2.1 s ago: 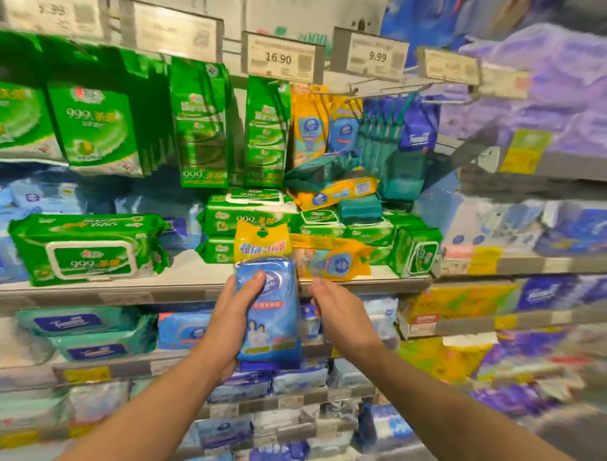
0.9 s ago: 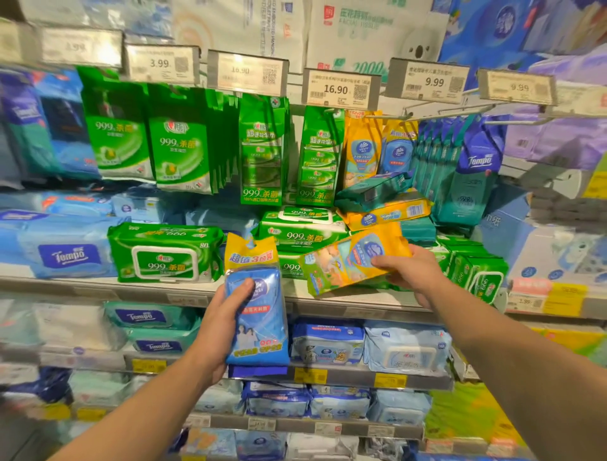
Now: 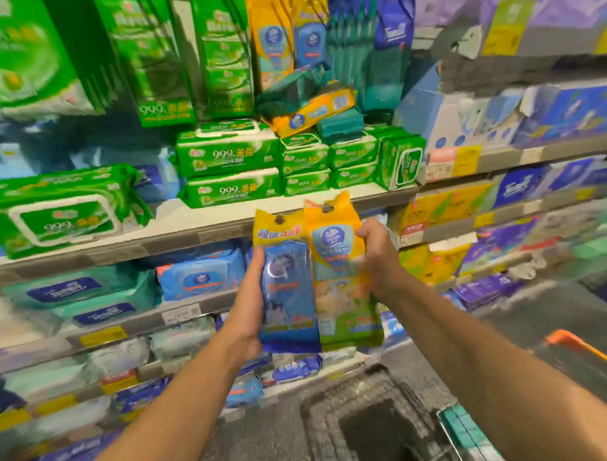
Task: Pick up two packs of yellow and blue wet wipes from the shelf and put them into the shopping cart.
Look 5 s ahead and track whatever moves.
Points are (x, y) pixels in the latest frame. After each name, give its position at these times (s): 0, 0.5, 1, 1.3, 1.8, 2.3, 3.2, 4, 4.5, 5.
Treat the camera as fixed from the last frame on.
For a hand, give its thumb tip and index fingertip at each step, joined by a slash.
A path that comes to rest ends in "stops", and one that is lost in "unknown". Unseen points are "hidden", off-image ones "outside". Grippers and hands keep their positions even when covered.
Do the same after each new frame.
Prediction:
blue wet wipes pack with yellow top: (286, 282) (468, 347) outside outside outside outside outside outside outside outside
yellow wet wipes pack: (341, 274) (562, 405) outside outside outside outside outside stops
left hand: (266, 249)/(303, 258) (456, 305)/(485, 326) outside outside outside outside outside outside outside (587, 449)/(563, 454)
right hand: (351, 227)/(350, 236) (571, 384)/(540, 373) outside outside outside outside outside outside outside outside

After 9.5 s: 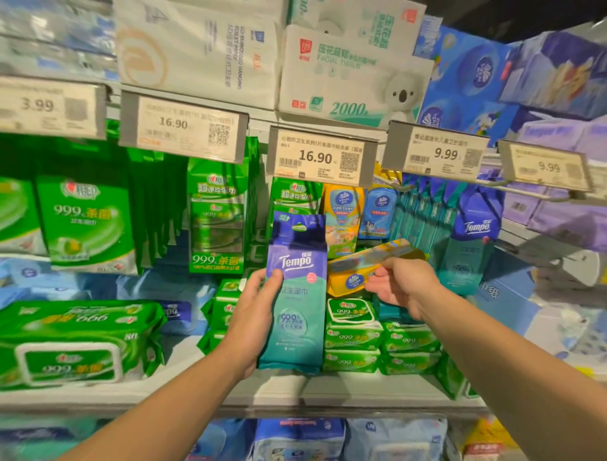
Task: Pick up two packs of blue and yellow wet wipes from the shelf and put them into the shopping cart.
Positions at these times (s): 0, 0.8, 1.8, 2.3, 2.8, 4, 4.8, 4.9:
blue and teal Tempo wipes pack: (295, 295) (312, 294) (465, 373) outside outside outside outside outside
yellow wet wipes pack: (370, 267) (410, 316) outside outside outside hidden outside outside
left hand: (282, 272)/(290, 275) (321, 295)/(321, 279) (493, 374)/(491, 363) outside/(587, 457) outside outside outside outside
right hand: (382, 265)/(376, 275) (425, 276)/(418, 284) outside outside outside unknown

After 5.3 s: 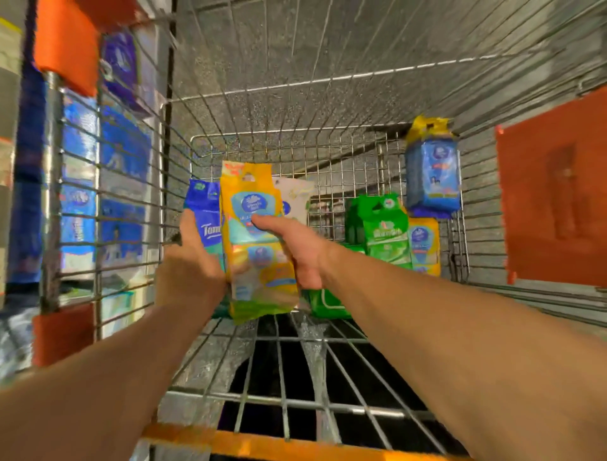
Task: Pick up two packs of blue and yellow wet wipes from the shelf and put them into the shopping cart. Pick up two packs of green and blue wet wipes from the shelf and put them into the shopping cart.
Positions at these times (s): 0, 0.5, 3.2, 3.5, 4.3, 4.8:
left hand: (213, 253)/(190, 213) (204, 278)/(203, 229) unknown
right hand: (252, 222)/(240, 237) (260, 218)/(252, 232) unknown

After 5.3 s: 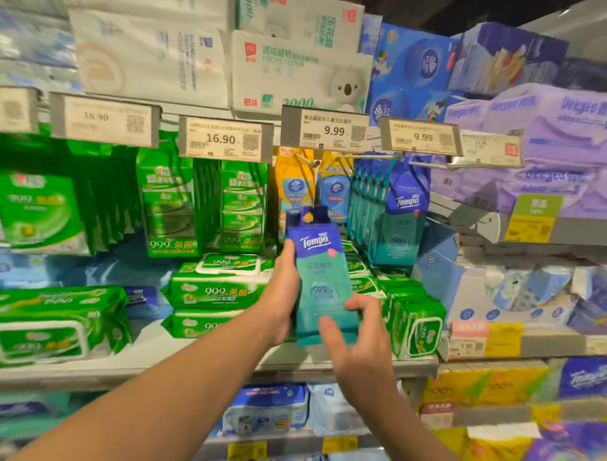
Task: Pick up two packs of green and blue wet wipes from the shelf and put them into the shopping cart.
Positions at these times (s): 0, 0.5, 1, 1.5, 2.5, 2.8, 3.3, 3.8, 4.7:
blue and teal Tempo wipes pack: (321, 278) (278, 323) (126, 377) (157, 367) (216, 359) (189, 341) (216, 366) outside hidden
green wet wipes pack with white lid: (57, 325) (57, 325) (57, 325) (54, 324) (81, 320) (40, 347) (45, 409) outside hidden
left hand: (298, 237)/(334, 264) (243, 290)/(283, 314) (64, 349)/(99, 367) (28, 347)/outside (66, 318)/(59, 313) (4, 344)/(31, 328) outside/(61, 368) outside/(291, 431) unknown
right hand: (316, 320)/(344, 306) (297, 289)/(279, 291) (136, 334)/(118, 350) (166, 335)/(142, 343) (231, 321)/(208, 334) (155, 350)/(167, 332) (162, 401)/(193, 357) outside unknown

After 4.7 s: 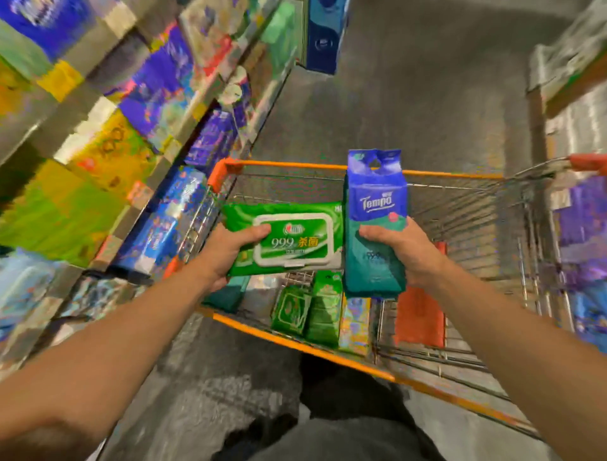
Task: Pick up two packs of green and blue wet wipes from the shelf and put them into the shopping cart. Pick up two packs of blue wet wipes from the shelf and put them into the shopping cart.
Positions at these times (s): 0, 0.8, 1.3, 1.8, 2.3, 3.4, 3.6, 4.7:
blue and teal Tempo wipes pack: (376, 224) (399, 300) (385, 309) (370, 293) (374, 287) (237, 267) (225, 268) (146, 403)
green wet wipes pack with white lid: (285, 239) (286, 257) (291, 294) (309, 266) (331, 251) stops
left hand: (272, 234)/(272, 220) (276, 249)/(275, 243) (288, 281)/(284, 277) (303, 257)/(301, 254) (332, 241)/(322, 246) (236, 261)/(242, 263) (223, 270)/(228, 268) outside
right hand: (354, 239)/(357, 222) (383, 293)/(385, 290) (366, 298)/(373, 298) (358, 284)/(356, 281) (363, 277)/(363, 274) (240, 277)/(245, 270) (220, 276)/(233, 272) outside

